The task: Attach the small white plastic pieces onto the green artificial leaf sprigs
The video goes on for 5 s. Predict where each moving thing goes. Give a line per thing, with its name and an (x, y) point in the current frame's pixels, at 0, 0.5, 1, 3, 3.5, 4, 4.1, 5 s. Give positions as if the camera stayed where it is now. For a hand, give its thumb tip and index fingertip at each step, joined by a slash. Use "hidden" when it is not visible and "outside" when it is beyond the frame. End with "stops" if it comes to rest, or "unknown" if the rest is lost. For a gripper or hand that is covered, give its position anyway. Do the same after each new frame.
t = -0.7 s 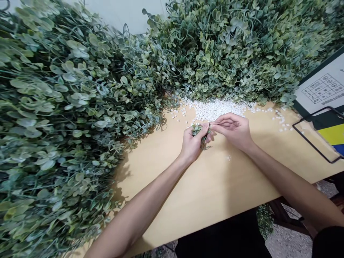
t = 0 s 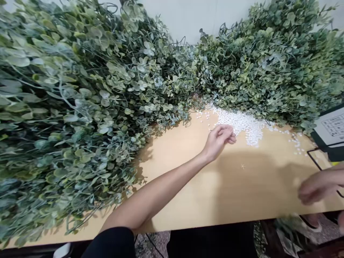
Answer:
green artificial leaf sprig: hidden hidden (215, 100) (222, 124) (222, 124) (226, 126) (228, 127) (236, 135)
left hand: (234, 128)/(233, 129) (234, 129)/(231, 133) (231, 127)/(230, 128) (223, 118)/(226, 123) (223, 119)/(226, 122) (232, 125)/(228, 127) (234, 127)/(227, 127) (236, 134)/(229, 128)

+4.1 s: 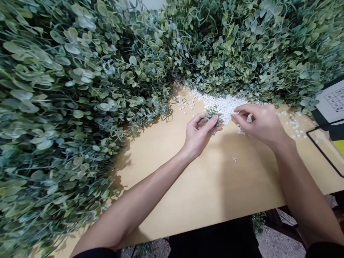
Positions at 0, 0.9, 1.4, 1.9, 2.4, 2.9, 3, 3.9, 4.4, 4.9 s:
green artificial leaf sprig: (213, 117) (223, 125) (220, 130) (217, 134) (216, 135) (216, 136) (216, 137) (215, 138) stops
small white plastic piece: hidden (231, 115) (226, 116) (225, 118) (224, 119) (224, 120) (224, 121) (223, 122) stops
left hand: (219, 117)/(212, 117) (223, 124)/(216, 118) (221, 122)/(220, 126) (219, 124)/(218, 132) (220, 124)/(217, 133) (221, 124)/(217, 134) (221, 123)/(217, 134) (222, 122)/(219, 132) (220, 121)/(217, 130) (219, 121)/(216, 132)
right hand: (233, 115)/(232, 115) (234, 117)/(228, 118) (231, 116)/(233, 109) (228, 122)/(229, 114) (228, 123)/(228, 115) (227, 125)/(227, 118) (227, 126)/(227, 118) (225, 126)/(226, 122) (222, 125)/(224, 122) (221, 124)/(224, 123)

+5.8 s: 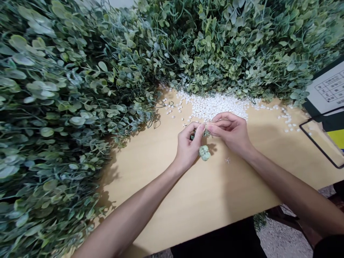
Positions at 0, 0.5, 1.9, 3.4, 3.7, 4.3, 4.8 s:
green artificial leaf sprig: (202, 143) (201, 141) (201, 136) (204, 129) (204, 130) (203, 134) (201, 133)
small white plastic piece: hidden hidden hidden hidden (221, 114) (212, 124) (210, 125)
left hand: (206, 125)/(205, 135) (204, 124)/(204, 135) (200, 121)/(202, 130) (202, 122)/(204, 128) (206, 124)/(206, 130) (210, 126)/(205, 135) (207, 125)/(203, 134)
right hand: (206, 130)/(212, 122) (204, 132)/(210, 124) (215, 118)/(219, 112) (223, 119)/(218, 119) (224, 115)/(220, 116) (214, 126)/(217, 120) (212, 128)/(217, 123)

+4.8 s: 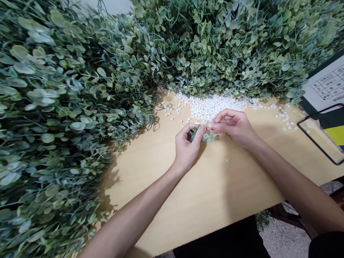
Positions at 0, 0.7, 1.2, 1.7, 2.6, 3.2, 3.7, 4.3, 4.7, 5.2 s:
right hand: (211, 129)/(216, 124) (210, 129)/(215, 124) (210, 128)/(216, 123) (210, 127)/(215, 124) (208, 129)/(215, 125) (209, 131)/(216, 123) (207, 134)/(214, 127) (205, 132)/(215, 130) stops

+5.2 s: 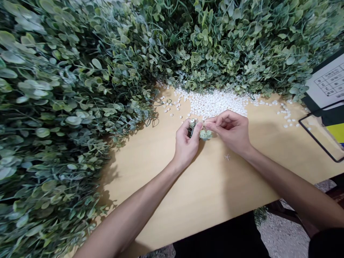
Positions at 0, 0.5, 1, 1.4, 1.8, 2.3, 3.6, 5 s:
green artificial leaf sprig: (199, 130) (199, 130) (198, 129) (199, 128) (198, 129) (198, 130) (195, 123) (194, 127)
left hand: (202, 121)/(198, 132) (202, 121)/(198, 131) (201, 121)/(197, 131) (200, 120)/(198, 130) (202, 120)/(200, 128) (202, 122)/(200, 128) (206, 122)/(202, 120) (208, 122)/(204, 126)
right hand: (205, 127)/(216, 128) (204, 127)/(217, 129) (204, 129)/(216, 131) (205, 125)/(214, 130) (206, 128)/(214, 134) (206, 128)/(216, 134) (223, 116)/(216, 115) (212, 117)/(216, 114)

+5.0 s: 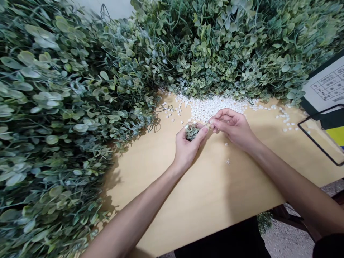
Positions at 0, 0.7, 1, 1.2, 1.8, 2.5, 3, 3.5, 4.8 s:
small white plastic piece: hidden (183, 129) (185, 130) (186, 130) (187, 130) (187, 130) (186, 131) (187, 130) (193, 133)
small white plastic piece: (211, 124) (209, 125) (208, 125) (208, 125) (208, 125) (208, 126) (207, 125) (208, 125) (208, 130)
left hand: (208, 127)/(204, 131) (206, 127)/(205, 138) (206, 126)/(205, 138) (205, 126)/(204, 138) (206, 127)/(205, 138) (205, 126)/(204, 137) (205, 126)/(203, 140) stops
right hand: (212, 123)/(216, 119) (211, 126)/(215, 120) (211, 126)/(214, 122) (211, 126)/(214, 121) (211, 126)/(214, 122) (209, 128)/(214, 124) (210, 127)/(214, 123) (210, 128)/(215, 123) (210, 135)/(215, 127)

